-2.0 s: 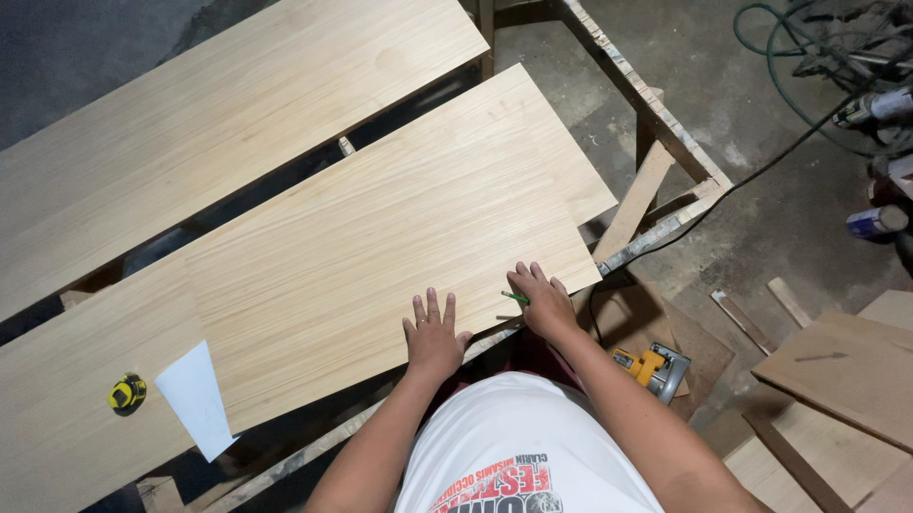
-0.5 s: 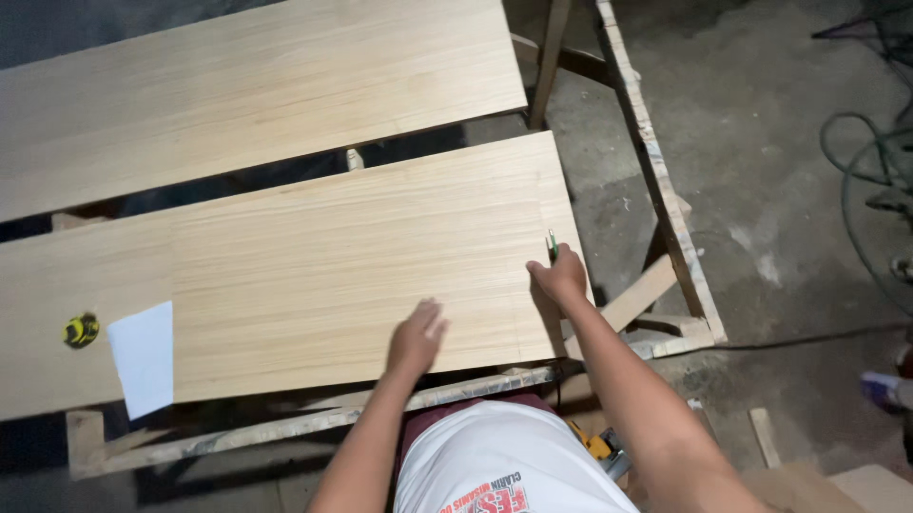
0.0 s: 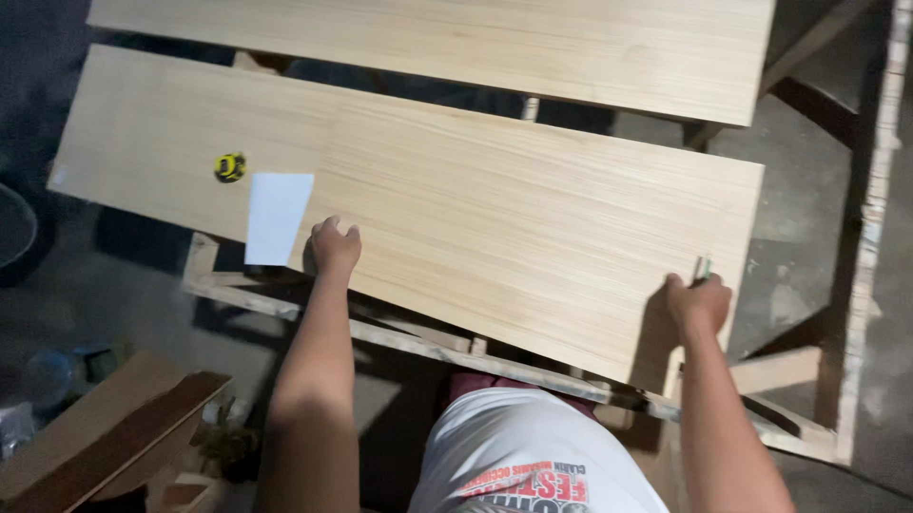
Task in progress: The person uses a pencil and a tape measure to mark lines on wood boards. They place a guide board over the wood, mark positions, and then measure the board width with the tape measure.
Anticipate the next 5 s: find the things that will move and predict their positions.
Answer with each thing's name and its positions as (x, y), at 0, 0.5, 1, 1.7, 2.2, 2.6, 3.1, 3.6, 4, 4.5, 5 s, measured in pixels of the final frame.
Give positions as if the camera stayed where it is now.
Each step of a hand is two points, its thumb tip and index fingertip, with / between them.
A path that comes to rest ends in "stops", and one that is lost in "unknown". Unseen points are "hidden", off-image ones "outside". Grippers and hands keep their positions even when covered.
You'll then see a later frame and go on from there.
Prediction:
short plywood board: (506, 245) (516, 243) (576, 248) (597, 258) (563, 257) (519, 252) (509, 254) (538, 254) (540, 251) (541, 239) (544, 246)
long light wood plank: (292, 150) (292, 150) (292, 150) (379, 167) (339, 168) (313, 160) (329, 161) (345, 191) stops
green pencil: (700, 271) (719, 289) (822, 288) hidden hidden hidden hidden (764, 299) (773, 292) (771, 295) (761, 311)
left hand: (359, 227)/(339, 218) (339, 221)/(317, 226) (403, 245)/(374, 241) (390, 278)/(404, 277) (357, 283)/(371, 285) (320, 282)/(344, 302) (331, 288)/(328, 313) (361, 286)/(362, 305) (370, 294)/(363, 308) stops
right hand: (672, 279)/(702, 286) (686, 285)/(712, 307) (768, 294)/(813, 305) (776, 318)/(777, 330) (727, 312)/(754, 337) (695, 299)/(698, 317) (689, 312)/(685, 310) (725, 308)/(745, 307) (734, 298)/(745, 299) (741, 296)/(757, 303) (727, 317)/(753, 317)

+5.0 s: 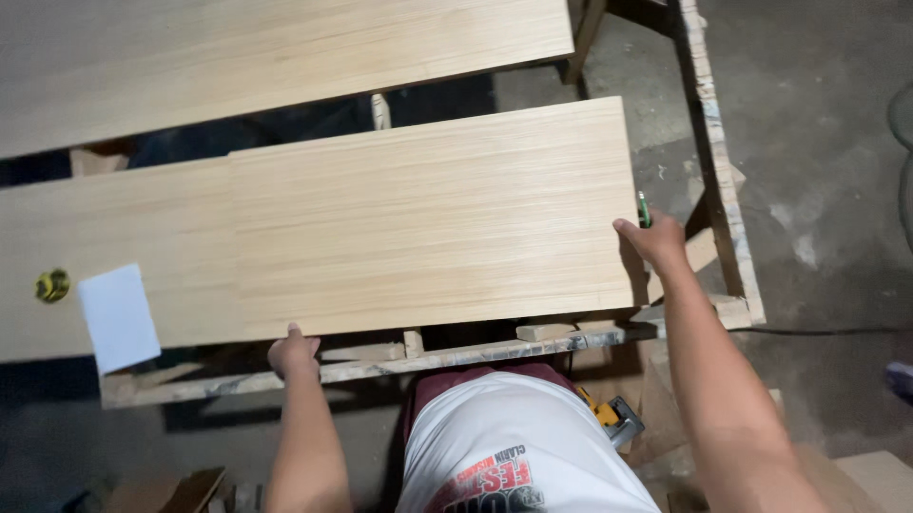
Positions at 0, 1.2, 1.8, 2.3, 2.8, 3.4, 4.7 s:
short plywood board: (435, 225) (429, 185) (428, 187) (448, 235) (438, 239) (515, 174) (515, 174)
green pencil: (643, 211) (774, 135) (734, 75) (669, 144) (640, 153) (574, 404) hidden
left hand: (292, 334)/(294, 348) (93, 257)/(39, 244) (147, 128)/(145, 131) (248, 195)/(232, 201) (306, 217)/(270, 209) (499, 396)/(511, 379) outside
right hand: (616, 227)/(642, 219) (711, 181)/(709, 139) (683, 87)/(695, 99) (634, 144)/(653, 150) (630, 171)/(639, 177) (566, 412)/(564, 396) outside

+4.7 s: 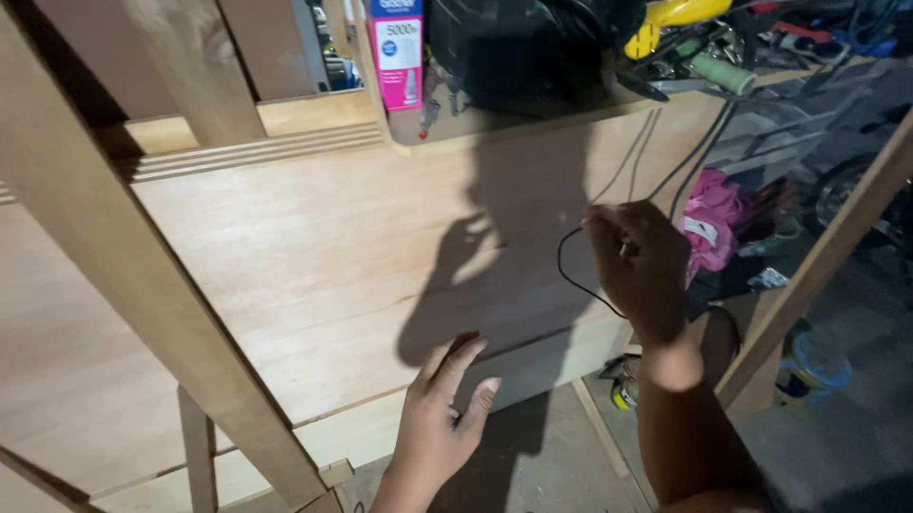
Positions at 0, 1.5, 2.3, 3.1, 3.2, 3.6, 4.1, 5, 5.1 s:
left hand: (493, 388)/(485, 351) (488, 435)/(481, 413) outside outside outside outside outside outside outside

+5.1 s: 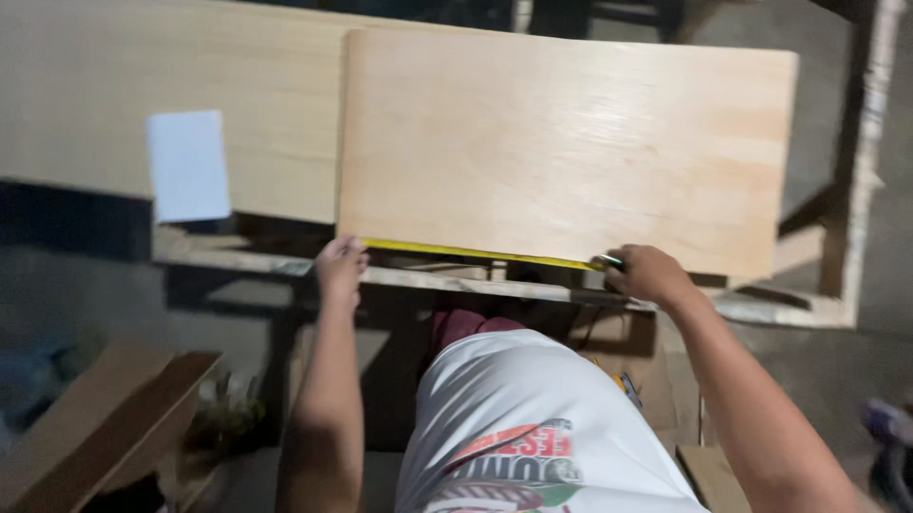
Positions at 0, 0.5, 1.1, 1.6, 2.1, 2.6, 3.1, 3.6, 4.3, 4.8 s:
green pencil: (612, 261) (598, 247) (594, 243) (602, 232) (690, 249) (789, 260) (785, 255) (774, 260) (782, 261) (778, 270)
yellow and black tape measure: (608, 266) (580, 255) (577, 247) (582, 236) (695, 262) (848, 289) (840, 283) (836, 285) (841, 277) (864, 282)
left hand: (363, 241)/(358, 238) (350, 230)/(346, 225) (352, 230)/(354, 227) (354, 234)/(355, 228) (347, 226)/(351, 225) (386, 232)/(345, 230) (581, 278)/(578, 266) (592, 273)/(596, 260) (676, 315)/(704, 287) (669, 314)/(694, 283)
right hand: (611, 280)/(610, 271) (596, 265)/(598, 257) (591, 262)/(596, 260) (594, 254)/(602, 252) (667, 280)/(680, 277) (759, 294)/(778, 293) (762, 283)/(773, 281) (760, 291)/(766, 277) (771, 287)/(779, 273) (780, 262)/(744, 261)

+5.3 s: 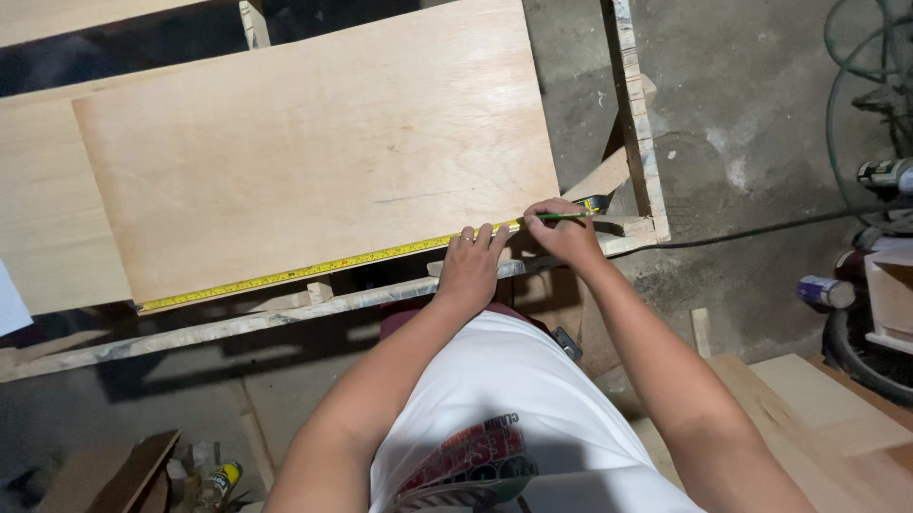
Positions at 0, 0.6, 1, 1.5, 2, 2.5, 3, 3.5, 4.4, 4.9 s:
green pencil: (559, 215) (555, 209) (555, 207) (557, 210) (554, 208) (584, 220) (585, 205) (516, 114) (456, 46) (462, 53)
yellow and black tape measure: (595, 205) (595, 205) (595, 204) (595, 205) (596, 204) (582, 207) (566, 202) (487, 112) (420, 20) (423, 28)
left hand: (494, 276)/(505, 237) (496, 274)/(509, 235) (495, 273)/(508, 235) (493, 272)/(507, 234) (494, 270)/(508, 235) (495, 270)/(509, 235) (391, 256)/(381, 244) (284, 186)/(299, 160) (162, 88)/(170, 54) (177, 105)/(169, 72)
right hand: (529, 224)/(525, 220) (527, 222)/(523, 218) (525, 222)/(523, 216) (528, 218)/(524, 215) (527, 222)/(523, 218) (554, 205)/(548, 195) (558, 213)/(555, 203) (499, 122)/(493, 120) (440, 45)/(437, 41) (447, 59)/(438, 47)

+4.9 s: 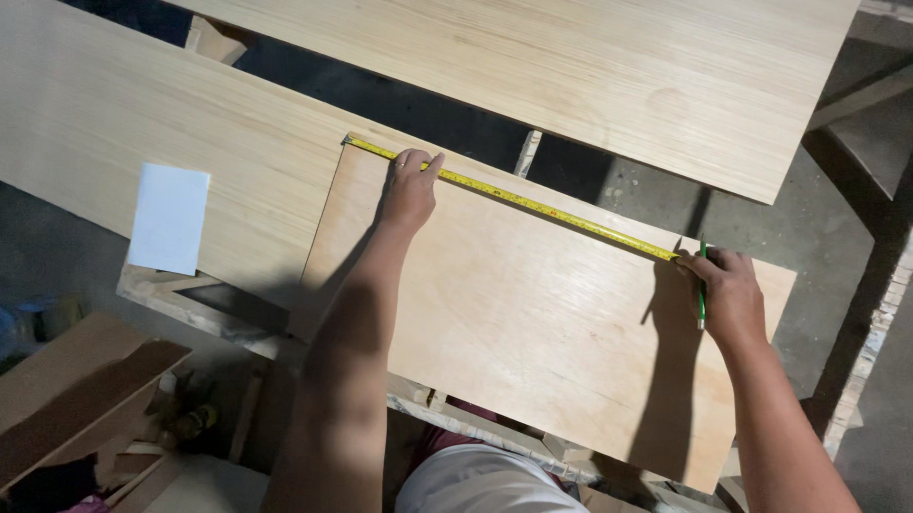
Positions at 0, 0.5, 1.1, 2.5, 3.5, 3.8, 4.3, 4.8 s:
green pencil: (702, 285) (768, 305) (808, 301) (787, 283) (788, 267) (789, 266) (777, 263) (794, 262)
yellow and black tape measure: (695, 264) (759, 285) (796, 286) (834, 293) stops
left hand: (433, 185)/(444, 156) (518, 219)/(530, 184) (742, 346)/(762, 303) (751, 354)/(764, 316) (751, 348)/(741, 325) (754, 349)/(746, 321) (750, 347)/(744, 314) (747, 348)/(766, 306)
right hand: (684, 280)/(681, 263) (738, 294)/(740, 282) (772, 297)/(783, 279) (757, 276)/(756, 266) (746, 268)/(744, 262) (743, 270)/(743, 263) (741, 273)/(741, 264) (748, 265)/(745, 258)

